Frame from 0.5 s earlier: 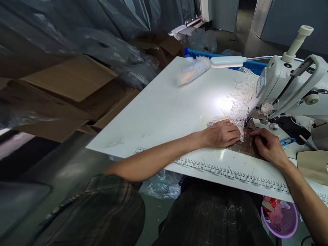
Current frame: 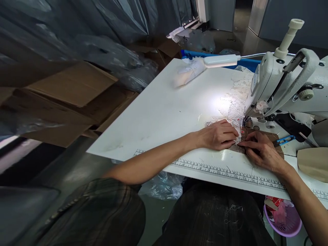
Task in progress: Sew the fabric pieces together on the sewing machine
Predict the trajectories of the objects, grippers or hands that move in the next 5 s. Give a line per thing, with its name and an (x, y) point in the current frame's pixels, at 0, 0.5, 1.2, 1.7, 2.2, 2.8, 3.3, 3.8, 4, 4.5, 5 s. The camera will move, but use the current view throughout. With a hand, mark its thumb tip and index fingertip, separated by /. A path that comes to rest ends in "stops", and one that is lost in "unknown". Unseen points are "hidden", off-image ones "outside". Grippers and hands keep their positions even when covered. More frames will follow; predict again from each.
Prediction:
white lace fabric piece: (234, 118) (234, 118) (234, 118) (234, 119) (234, 118) (234, 119) (235, 115) (236, 114) (235, 112) (235, 109) (236, 109)
left hand: (236, 140)/(236, 141) (235, 141)/(236, 142) (236, 143)/(236, 143) (235, 141)/(233, 142) (234, 141)/(233, 141) (235, 143)/(232, 142) (239, 139)/(238, 133) (240, 136)/(240, 131) (240, 134)/(239, 129) (238, 131)/(242, 127) (238, 131)/(243, 127)
right hand: (247, 147)/(236, 144) (246, 147)/(236, 144) (248, 142)/(237, 136) (248, 142)/(237, 135) (251, 141)/(241, 134) (246, 146)/(237, 141) (246, 146)/(236, 140) (247, 145)/(237, 137) (248, 144)/(238, 135) stops

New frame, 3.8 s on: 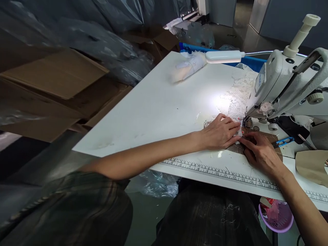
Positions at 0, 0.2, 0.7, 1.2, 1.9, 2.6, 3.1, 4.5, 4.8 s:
white lace fabric piece: (236, 113) (236, 112) (236, 109) stops
left hand: (240, 137)/(240, 131) (240, 134)/(239, 129) (238, 131)/(242, 127) (238, 131)/(243, 127) (239, 131)/(242, 126) (239, 129)/(241, 127) (239, 127)/(241, 129) stops
right hand: (246, 146)/(236, 138) (247, 145)/(237, 136) (247, 144)/(238, 135) (247, 143)/(237, 135) (247, 141)/(239, 134) (247, 141)/(239, 133) (246, 141)/(239, 132) (263, 133)/(258, 132) (262, 134)/(256, 132)

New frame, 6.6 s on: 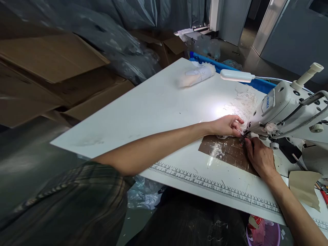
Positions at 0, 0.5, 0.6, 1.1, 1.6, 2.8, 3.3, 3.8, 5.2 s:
white lace fabric piece: (238, 111) (238, 112) (238, 112) (238, 112) (237, 128) (238, 125) (238, 121) stops
blue thread snips: (249, 137) (246, 135) (246, 135) (246, 134) hidden (275, 151) stops
left hand: (241, 136)/(244, 125) (240, 135)/(244, 125) (239, 135)/(244, 125) (241, 137)/(244, 124) (239, 126)/(244, 118) (236, 144)/(238, 143) (239, 140)/(237, 144) (241, 136)/(239, 138) (239, 141)/(237, 143)
right hand: (245, 140)/(249, 142) (243, 136)/(247, 141) (243, 136)/(247, 141) (242, 134)/(246, 139) (263, 165)/(261, 164) (248, 150)/(242, 145) (245, 153)/(238, 145) (246, 151)/(240, 142) (248, 150)/(243, 140)

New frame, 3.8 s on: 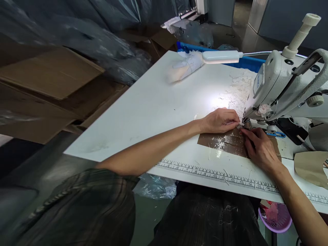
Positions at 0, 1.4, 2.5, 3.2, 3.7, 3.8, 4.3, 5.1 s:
left hand: (238, 123)/(238, 126) (238, 129)/(237, 131) (237, 130)/(236, 132) (235, 135)/(236, 134) (235, 136)/(235, 134) (235, 137)/(235, 134) (234, 137)/(235, 133) (235, 137)/(236, 128)
right hand: (246, 138)/(240, 130) (249, 137)/(242, 128) (248, 139)/(240, 131) (252, 136)/(244, 128) (249, 138)/(240, 130) (248, 138)/(240, 129) (247, 138)/(240, 129) (257, 122)/(253, 131)

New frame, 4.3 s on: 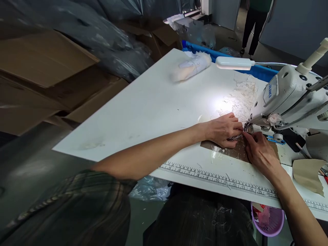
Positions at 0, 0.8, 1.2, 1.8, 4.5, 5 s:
white lace fabric piece: (239, 111) (239, 110) (239, 110) (236, 103) (128, 12) hidden
left hand: (237, 141)/(237, 137) (238, 142)/(238, 132) (239, 139)/(240, 130) (233, 121)/(234, 118) outside (200, 67)/(191, 58)
right hand: (249, 143)/(242, 133) (261, 129)/(254, 136) (260, 136)/(258, 135) (266, 138)/(264, 133) unknown

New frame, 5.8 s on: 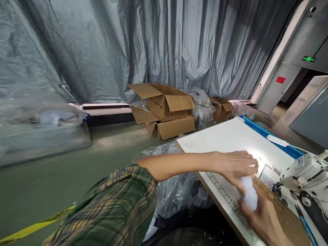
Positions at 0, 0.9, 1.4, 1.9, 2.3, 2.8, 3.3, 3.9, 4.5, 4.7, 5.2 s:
white printed paper wrapper: (249, 192) (255, 188) (246, 193) (252, 185) (236, 181) (235, 189) (263, 156) (263, 210) (252, 200) (250, 198) (255, 191)
sheer pink fabric pieces: (247, 179) (250, 165) (238, 175) (241, 161) (236, 159) (234, 160) (239, 169) (237, 159) (233, 144) (233, 145) (235, 147)
thin white tie band: hidden (254, 191) (234, 184) (207, 154) (214, 161) (216, 161) (215, 159) hidden hidden hidden hidden
left hand: (245, 190)/(253, 181) (247, 191)/(246, 196) (239, 186)/(226, 186) (219, 149)/(214, 157) (227, 164)/(221, 156) (227, 168)/(221, 165) (225, 166)/(220, 161) (251, 207)/(254, 172) (247, 156)/(246, 152) (250, 154)/(251, 144) (263, 204)/(262, 195)
right hand: (241, 195)/(247, 184) (246, 200)/(248, 198) (243, 207)/(239, 198) (251, 182)/(248, 179) (245, 173)/(253, 163) (248, 209)/(242, 167) (267, 165)/(262, 150) (281, 206)/(272, 187) (272, 200)/(258, 185) (283, 210)/(268, 189) (275, 223)/(262, 209)

